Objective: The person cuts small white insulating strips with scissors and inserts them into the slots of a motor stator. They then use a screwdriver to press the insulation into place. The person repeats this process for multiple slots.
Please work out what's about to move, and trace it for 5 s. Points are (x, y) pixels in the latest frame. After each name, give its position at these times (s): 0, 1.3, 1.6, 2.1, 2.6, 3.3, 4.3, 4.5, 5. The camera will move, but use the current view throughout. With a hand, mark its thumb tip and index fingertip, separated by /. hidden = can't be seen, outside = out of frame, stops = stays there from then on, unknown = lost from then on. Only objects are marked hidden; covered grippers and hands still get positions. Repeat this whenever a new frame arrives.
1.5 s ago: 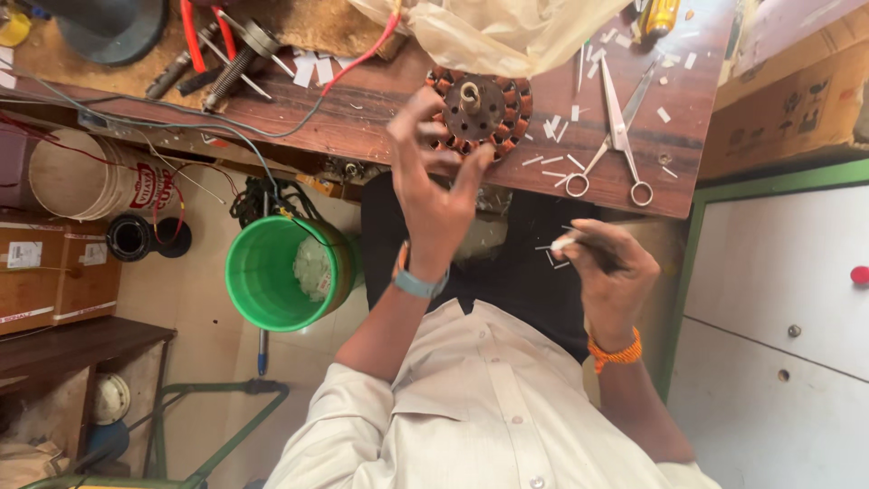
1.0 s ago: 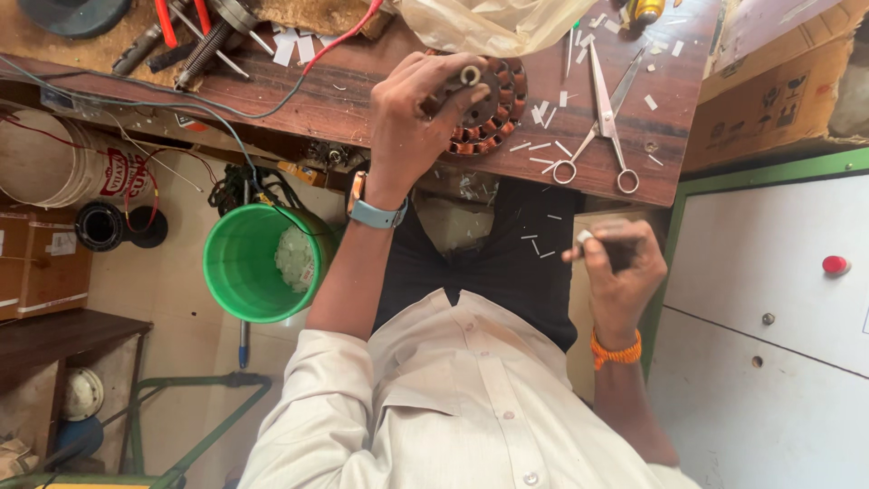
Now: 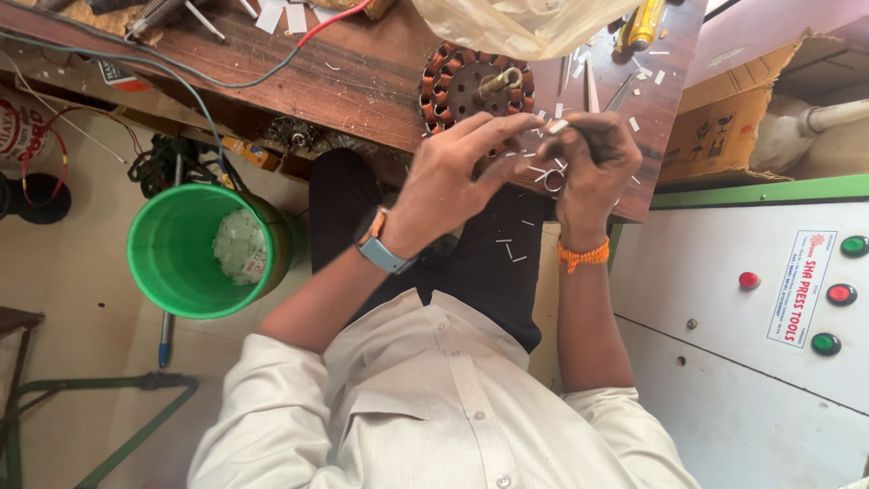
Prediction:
steel scissors: (593, 102) (619, 167) (633, 185) (546, 290) (547, 288) (567, 298) (631, 144) stops
small white insulating strip: (557, 126) (493, 215) (517, 223) (555, 238) (551, 237) (547, 231) (536, 211) (567, 221) (613, 234)
left hand: (516, 161)/(526, 122) (486, 210)/(493, 207) (508, 216)/(516, 214) (552, 230)/(555, 230) (545, 232)/(548, 233) (545, 223)/(546, 226) (494, 170)/(511, 150) (472, 107)/(506, 87) (453, 105)/(495, 80)
right hand: (559, 126)/(566, 123) (625, 219)/(673, 177) (623, 248)/(653, 200) (524, 356)/(516, 322) (535, 350)/(519, 321) (550, 354)/(539, 335) (539, 215)/(545, 209) (568, 221)/(579, 218) (614, 234)/(620, 239)

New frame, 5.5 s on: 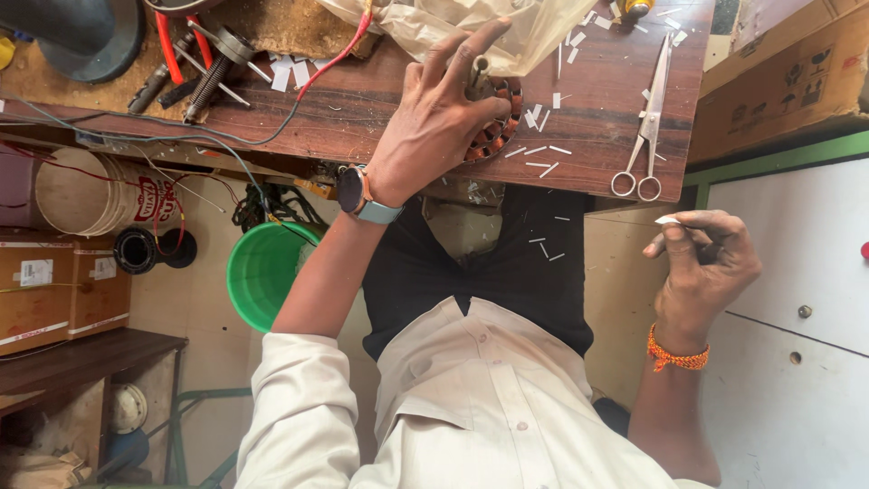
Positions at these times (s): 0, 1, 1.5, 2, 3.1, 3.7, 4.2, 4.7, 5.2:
copper-wound motor stator: (485, 115) (469, 116) (465, 115) (490, 116) (508, 127) (517, 128) (516, 129) (519, 126) (495, 123)
small white insulating strip: (667, 220) (520, 140) (534, 136) (546, 144) hidden hidden hidden hidden hidden
translucent plastic bag: (489, 27) outside stops
left hand: (468, 122)/(499, 113) (492, 143)/(494, 113) (505, 138)/(509, 111) (526, 142)/(528, 110) (531, 150)/(524, 123) (524, 147)/(526, 119) (533, 147)/(522, 121) (527, 144)/(519, 120) (515, 146)/(511, 123)
right hand: (669, 218)/(679, 225) (528, 141)/(528, 135) (544, 140)/(546, 137) (556, 151)/(558, 145) (546, 141)/(543, 135) (543, 147)/(540, 126) (552, 138)/(546, 127) (565, 133)/(562, 116) (543, 142)/(553, 127)

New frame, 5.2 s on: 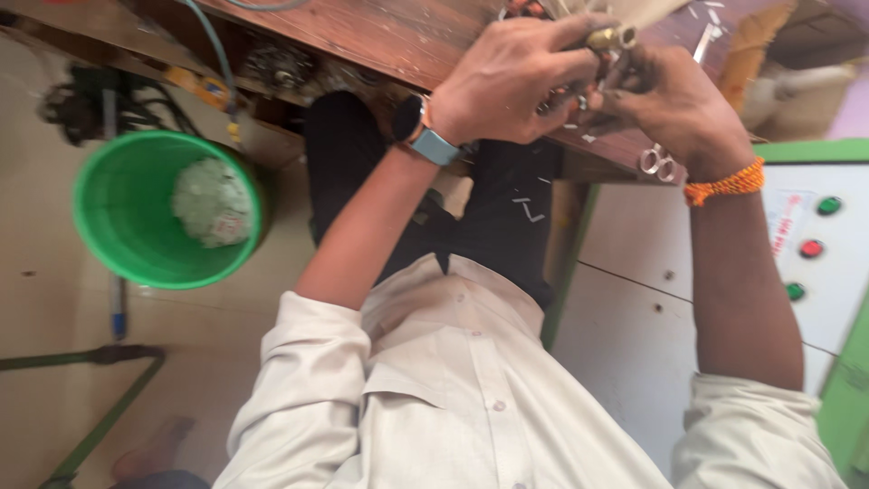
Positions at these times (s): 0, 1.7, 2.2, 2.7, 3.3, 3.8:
copper-wound motor stator: (559, 65) hidden hidden (530, 31) stops
black smartphone: hidden hidden hidden hidden outside (148, 164)

